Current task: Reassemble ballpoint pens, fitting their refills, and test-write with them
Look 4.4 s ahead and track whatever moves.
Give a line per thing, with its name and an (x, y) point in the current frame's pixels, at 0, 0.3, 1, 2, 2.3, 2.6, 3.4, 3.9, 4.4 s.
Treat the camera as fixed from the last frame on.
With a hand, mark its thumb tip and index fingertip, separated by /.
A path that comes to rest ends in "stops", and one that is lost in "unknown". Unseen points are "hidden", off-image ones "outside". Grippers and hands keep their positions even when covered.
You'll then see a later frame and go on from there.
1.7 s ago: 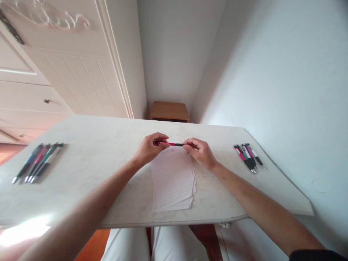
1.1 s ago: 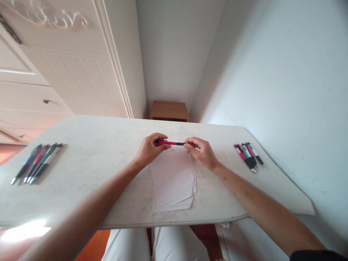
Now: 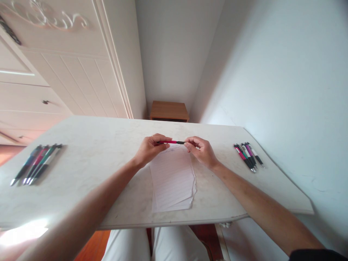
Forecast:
left hand: (171, 145)/(172, 140) (171, 140)/(169, 134) (167, 136)/(165, 143) (170, 145)/(169, 137) (170, 146)/(168, 141) (169, 147)/(168, 143) (172, 147)/(171, 143) (170, 139)/(171, 145) (172, 142)/(169, 136)
right hand: (185, 144)/(185, 145) (185, 145)/(185, 146) (186, 143)/(185, 145) (185, 144)/(185, 144) (184, 146)/(184, 146) (184, 147)/(183, 148) (186, 141)/(189, 153) (189, 139)/(190, 151) (191, 138)/(191, 150)

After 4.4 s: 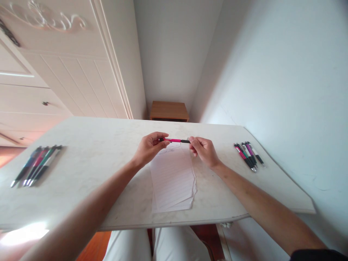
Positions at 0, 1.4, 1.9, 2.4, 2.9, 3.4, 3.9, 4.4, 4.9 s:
left hand: (171, 142)/(169, 136) (169, 140)/(168, 134) (169, 141)/(169, 139) (168, 136)/(168, 143) (166, 133)/(170, 143) (168, 136)/(169, 137) (171, 142)/(169, 138) (170, 139)/(168, 143) (169, 140)/(169, 138)

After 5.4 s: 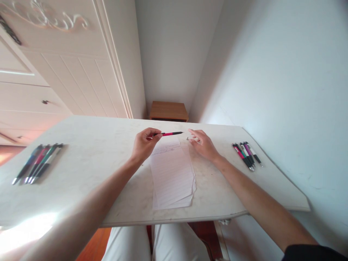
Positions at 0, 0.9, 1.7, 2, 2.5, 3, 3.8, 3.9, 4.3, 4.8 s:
pink and black ballpoint pen: (166, 134) (169, 138) (170, 138) (170, 139) (171, 138) (171, 142) (173, 142) stops
left hand: (163, 134)/(161, 134) (165, 137)/(163, 137) (166, 138)/(164, 136) (165, 138)/(164, 136) (166, 135)/(165, 135) (168, 145)/(165, 139) (171, 144)/(169, 143) (171, 142)/(169, 141) (170, 143)/(168, 138) (169, 139)/(168, 139)
right hand: (191, 139)/(187, 130) (189, 138)/(188, 137) (187, 139)/(187, 138) (186, 141)/(186, 141) (188, 139)/(188, 140) (188, 140)/(188, 141) (191, 135)/(192, 147) stops

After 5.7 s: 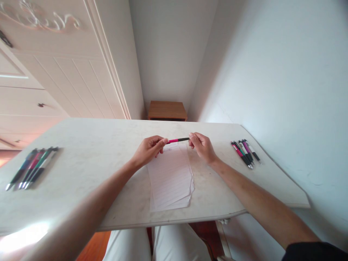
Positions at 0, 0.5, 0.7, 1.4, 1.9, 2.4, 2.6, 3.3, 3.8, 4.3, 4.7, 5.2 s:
pink and black ballpoint pen: (172, 141) (173, 140) (172, 141) (173, 140) (169, 139) (165, 139) (165, 138) (160, 149) (150, 144) (147, 148) stops
small silver pen tip cone: hidden hidden hidden hidden hidden (180, 148) (180, 147) (157, 167) (145, 162) (146, 168) stops
left hand: (168, 140)/(167, 148) (166, 137)/(164, 135) (165, 136)/(167, 143) (168, 144)/(168, 139) (165, 138)/(163, 134) (161, 133)/(156, 128) (159, 132)/(155, 128) (163, 137)/(163, 130) (155, 134)/(156, 127) (151, 126)/(145, 141) stops
right hand: (190, 134)/(192, 146) (191, 134)/(192, 146) (190, 134)/(192, 146) (190, 134)/(192, 146) (184, 139)/(187, 151) (184, 140)/(183, 150) (184, 141)/(183, 150) (181, 143)/(182, 152) stops

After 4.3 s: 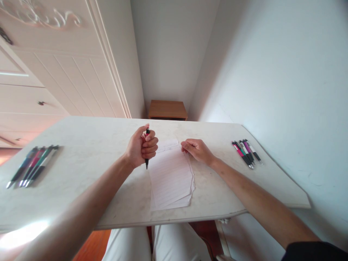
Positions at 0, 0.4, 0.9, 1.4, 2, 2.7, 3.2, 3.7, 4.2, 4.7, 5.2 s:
left hand: (152, 125)/(146, 140) (150, 127)/(145, 138) (151, 127)/(145, 138) (151, 128)/(146, 139) (150, 129)/(145, 138) (147, 126)/(147, 135) (149, 128)/(149, 136) (147, 128)/(144, 136) (145, 128)/(141, 136) stops

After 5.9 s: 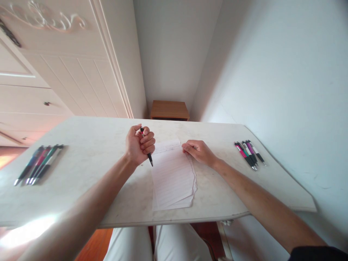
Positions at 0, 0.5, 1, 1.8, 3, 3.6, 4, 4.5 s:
pink and black ballpoint pen: (147, 146) (146, 146) (146, 146) (147, 146) (162, 143) (157, 144) (157, 144) (162, 145)
small silver pen tip cone: (152, 165) (152, 163) (152, 163) (154, 164) (171, 159) (162, 160) (161, 159) (169, 160)
left hand: (144, 126)/(142, 134) (143, 128)/(140, 134) (143, 126)/(142, 134) (144, 129)/(143, 133) (159, 130)/(160, 130) (155, 128)/(151, 127) (156, 128)/(153, 123) (161, 130)/(157, 128)

